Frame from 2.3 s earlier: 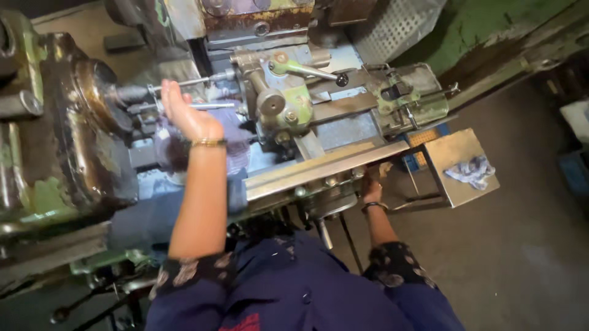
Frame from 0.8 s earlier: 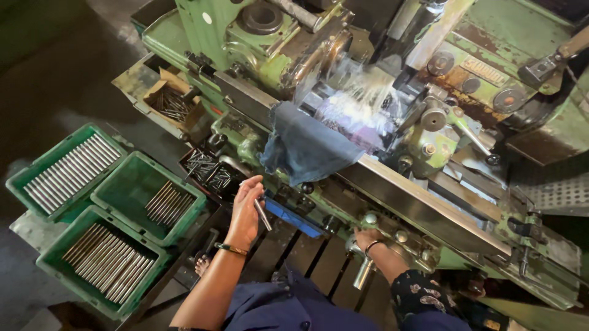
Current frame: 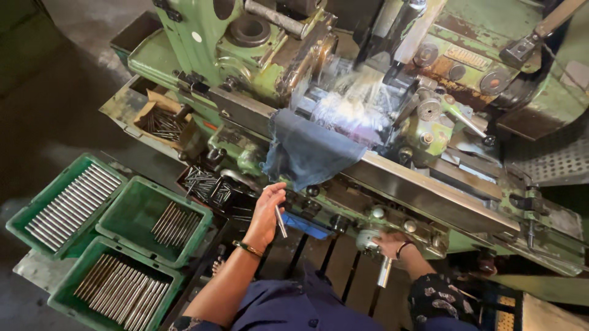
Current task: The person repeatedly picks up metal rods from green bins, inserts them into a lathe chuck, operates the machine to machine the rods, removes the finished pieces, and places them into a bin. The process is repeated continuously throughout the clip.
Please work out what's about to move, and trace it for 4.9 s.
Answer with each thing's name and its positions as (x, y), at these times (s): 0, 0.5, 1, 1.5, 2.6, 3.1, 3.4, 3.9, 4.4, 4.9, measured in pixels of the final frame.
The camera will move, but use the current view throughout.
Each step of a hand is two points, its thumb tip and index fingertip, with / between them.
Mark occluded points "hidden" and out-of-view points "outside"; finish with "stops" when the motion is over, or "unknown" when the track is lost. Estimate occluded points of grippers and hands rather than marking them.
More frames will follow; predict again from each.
steel rod: (280, 221) (282, 219) (293, 217) (303, 195) (272, 199) (203, 222) (206, 224) (190, 231) stops
steel rod: hidden hidden hidden hidden hidden hidden hidden (147, 268) (130, 211) (268, 197)
small metal clamp ring: (274, 195) (276, 188) (298, 190) (306, 192) (283, 192) (278, 188) (273, 191) (247, 192) (243, 193) (268, 194)
small hex key: hidden hidden hidden (324, 192) hidden (292, 191) (285, 193) (258, 190) (255, 192) (280, 192)
left hand: (282, 192)/(284, 185) (287, 190)/(290, 184) (310, 190)/(304, 185) (318, 191)/(311, 190) (284, 199)/(280, 200) (207, 218)/(210, 216) (211, 217)/(212, 210) (140, 280)/(140, 279) (136, 211)/(130, 218) (252, 183)/(276, 189)
right hand: (375, 249)/(373, 236) (378, 245)/(385, 233) (361, 229)/(364, 221) (333, 189)/(321, 193) (302, 192)/(301, 192) (293, 191)/(292, 191) (286, 190)/(287, 192) (261, 189)/(261, 190) (259, 192)/(257, 192) (282, 195)/(281, 192)

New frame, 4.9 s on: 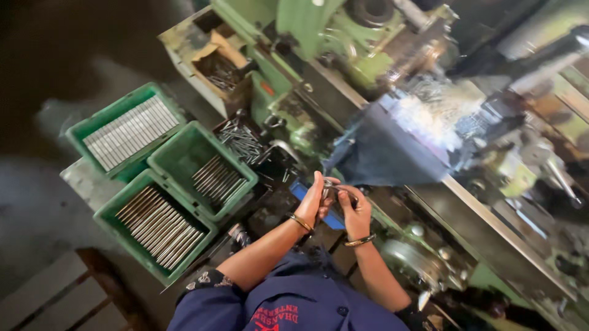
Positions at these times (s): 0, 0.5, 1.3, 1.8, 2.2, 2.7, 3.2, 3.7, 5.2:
steel rod: hidden hidden hidden hidden (487, 112) (487, 112) (487, 112) (461, 114) (442, 116)
steel rod: (326, 190) (356, 213) (375, 228) (380, 277) (391, 272) (366, 245) (403, 170) (445, 123) (431, 129)
small metal clamp ring: (327, 188) (356, 212) (378, 228) (389, 243) (398, 239) (361, 215) (388, 139) (449, 105) (418, 115)
small metal clamp ring: hidden hidden hidden hidden (458, 92) (458, 92) (458, 92) (458, 92) (440, 91)
small hex key: (340, 189) (368, 222) (400, 244) (409, 251) (429, 251) (447, 247) (558, 240) hidden hidden
metal lever with black knob: (561, 180) (561, 180) (561, 180) (561, 180) (561, 180) (561, 180) (561, 180) (536, 194) (527, 187)
left hand: (315, 172)/(336, 184) (348, 192)/(361, 214) (390, 227)/(381, 231) (406, 245)/(392, 251) (418, 245)/(405, 244) (371, 217)/(368, 220) (398, 159)/(397, 152) (463, 108)/(463, 115) (436, 106)/(434, 110)
right hand: (342, 194)/(340, 189) (368, 227)/(368, 220) (401, 249)/(406, 245) (411, 252)/(417, 248) (428, 247)/(433, 245) (440, 237)/(439, 239) (557, 223)/(550, 217) (544, 207)/(547, 210) (532, 210)/(532, 219)

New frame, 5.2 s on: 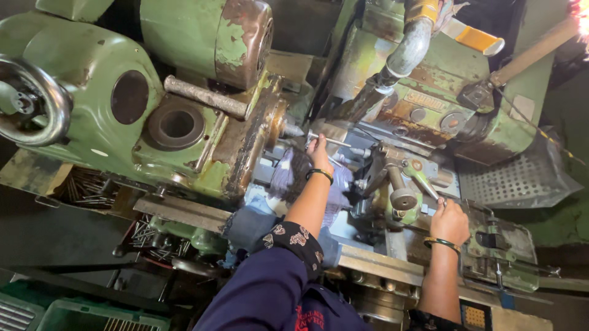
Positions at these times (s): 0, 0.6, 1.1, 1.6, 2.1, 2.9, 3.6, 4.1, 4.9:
steel rod: (329, 141) (320, 158) (326, 160) (331, 164) (391, 211) (369, 320) outside (256, 325) (217, 300)
steel rod: (327, 156) (329, 148) (331, 141) (332, 142) (344, 138) (344, 138) hidden hidden hidden
small metal clamp ring: (309, 147) (310, 138) (309, 135) (308, 136) (324, 134) (324, 134) hidden hidden hidden
small metal clamp ring: (310, 135) hidden hidden hidden (426, 193) outside outside outside (201, 306)
small hex key: hidden hidden hidden hidden hidden hidden (338, 294) (285, 287) (255, 269)
metal lever with black knob: (426, 186) (428, 185) (430, 185) (443, 187) (452, 178) stops
left hand: (321, 132)/(322, 134) (318, 135)/(314, 135) (320, 134)/(318, 133) (317, 135)/(316, 135) (380, 178)/(381, 172) (371, 298)/(361, 287) (341, 307)/(325, 303) (277, 287)/(268, 294) (233, 299)/(234, 294)
right hand: (440, 200)/(444, 207) (442, 199)/(446, 206) (441, 199)/(445, 207) (463, 200)/(463, 194) (451, 290)/(450, 285) (375, 281)/(369, 277) (340, 283)/(333, 299) (288, 286)/(285, 286) (260, 265)/(258, 265)

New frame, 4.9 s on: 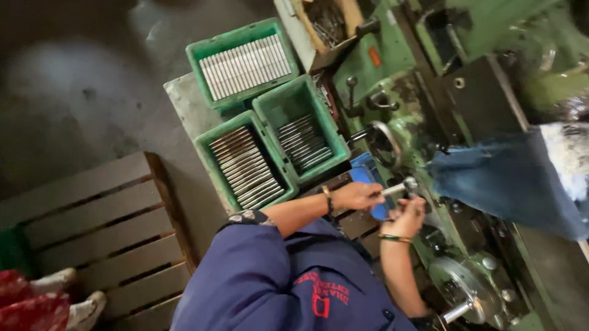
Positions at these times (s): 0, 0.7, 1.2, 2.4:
steel rod: (390, 190) (313, 152) (308, 145) (308, 145)
steel rod: hidden hidden (246, 164) (421, 223)
small metal clamp ring: (410, 185) (415, 186) (401, 180) (424, 223)
small hex key: (411, 198) (422, 201) (407, 191) (431, 242)
left hand: (381, 200)/(376, 197) (315, 160)/(322, 157) (240, 165)/(239, 164) (429, 204)/(432, 222)
right hand: (420, 199)/(416, 197) (428, 204)/(421, 202) (413, 196)/(408, 194) (431, 244)/(429, 238)

